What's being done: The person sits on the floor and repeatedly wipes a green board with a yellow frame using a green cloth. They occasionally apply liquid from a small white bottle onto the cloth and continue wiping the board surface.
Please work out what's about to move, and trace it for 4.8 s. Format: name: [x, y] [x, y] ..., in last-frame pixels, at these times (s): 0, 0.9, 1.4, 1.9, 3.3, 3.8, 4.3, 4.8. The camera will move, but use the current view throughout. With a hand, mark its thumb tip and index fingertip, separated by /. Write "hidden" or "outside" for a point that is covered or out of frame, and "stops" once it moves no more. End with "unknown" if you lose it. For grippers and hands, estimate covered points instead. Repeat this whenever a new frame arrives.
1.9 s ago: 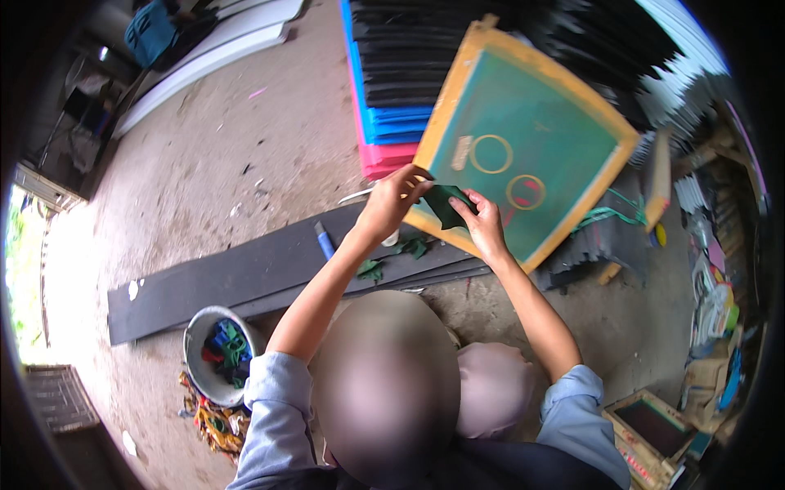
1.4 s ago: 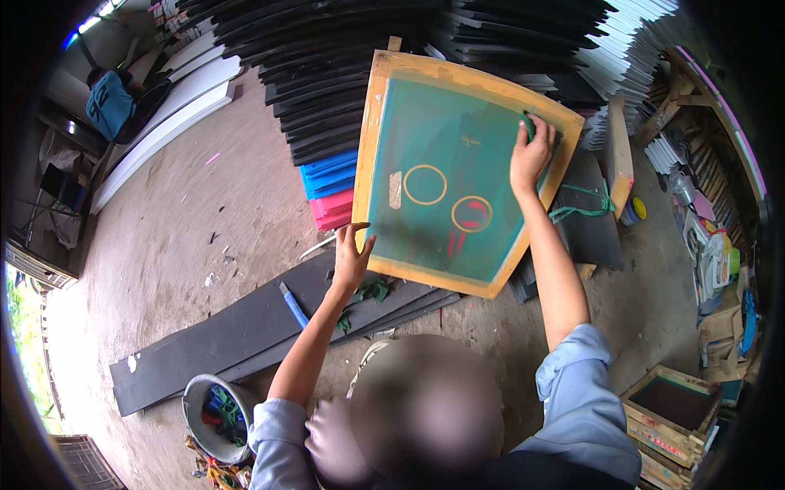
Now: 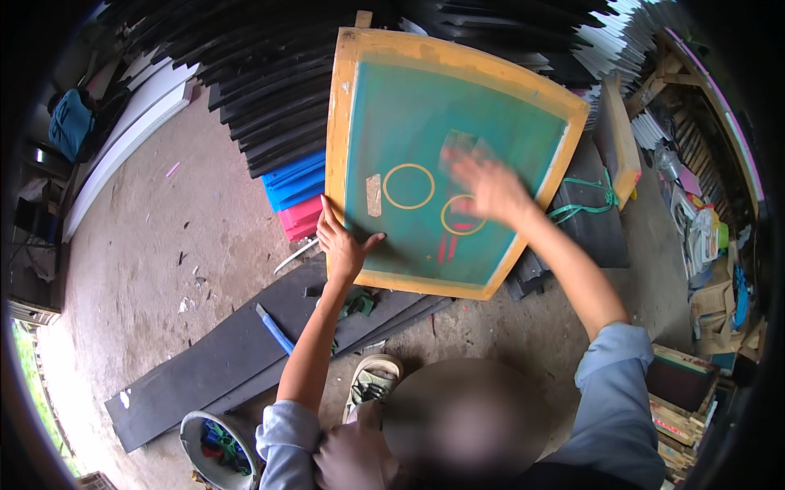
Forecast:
dark green wiping cloth: hidden hidden hidden hidden [379, 254] [359, 303] [369, 303] [394, 267]
small white bottle: [331, 302] [331, 302] [331, 302] [331, 302] [331, 302] [331, 302] [331, 301] [297, 281]
left hand: [389, 235]/[328, 197] [384, 236]/[332, 194] [377, 236]/[327, 197] [402, 249]/[361, 214] [305, 306]/[284, 270] [312, 319]/[303, 309] [345, 313]/[331, 291] [313, 293]/[302, 258]
right hand: [461, 205]/[456, 160] [424, 268]/[407, 239] [433, 276]/[429, 242] [424, 247]/[434, 210] [363, 246]/[368, 239] [366, 288]/[361, 279] [372, 303]/[366, 293] [398, 263]/[396, 254]

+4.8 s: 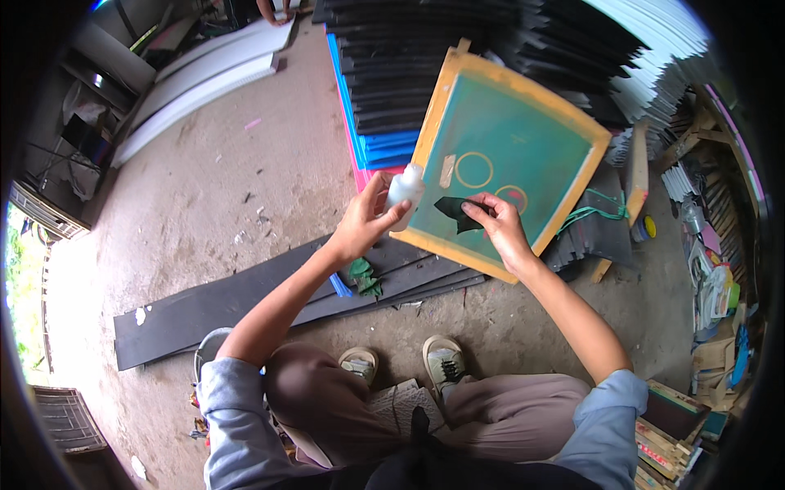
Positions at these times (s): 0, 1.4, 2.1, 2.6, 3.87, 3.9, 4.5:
dark green wiping cloth: [459, 212] [446, 239] [447, 237] hidden [522, 196] stops
small white bottle: [404, 192] [413, 221] [397, 249] stops
left hand: [410, 206]/[400, 187] [421, 233]/[412, 213] [400, 257]/[383, 238] [456, 243]/[423, 205] [448, 254]/[416, 211] stops
right hand: [463, 207]/[461, 205] [447, 228]/[443, 223] [453, 234]/[452, 228] [492, 223]/[506, 197] [521, 211]/[517, 200] [517, 211]/[512, 200] [515, 202]/[513, 197]

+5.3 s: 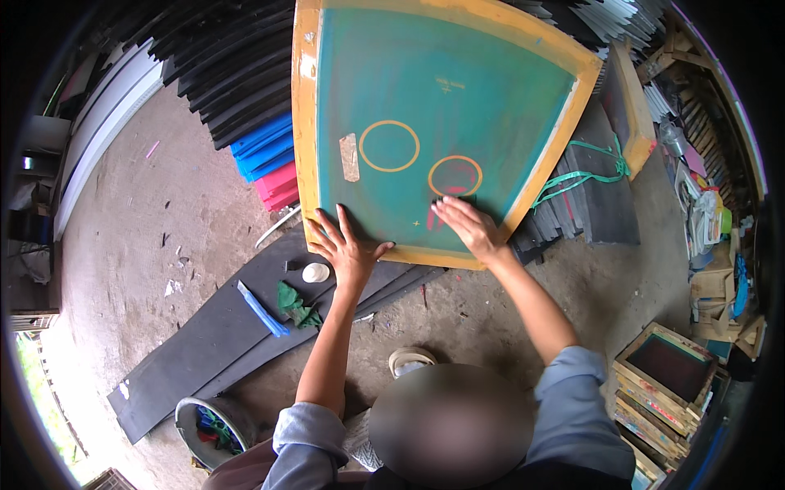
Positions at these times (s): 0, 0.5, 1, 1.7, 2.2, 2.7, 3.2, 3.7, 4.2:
dark green wiping cloth: [439, 203] [487, 149] [436, 198] [459, 163] [487, 147] [448, 182] [459, 164] [451, 198] [459, 176]
right hand: [459, 206]/[450, 196] [465, 193]/[464, 167] [448, 219]/[442, 193] [454, 199]/[445, 172] [461, 186]/[477, 152] [448, 208]/[438, 182] [446, 200]/[449, 169] [449, 220]/[444, 191] [455, 211]/[458, 180]

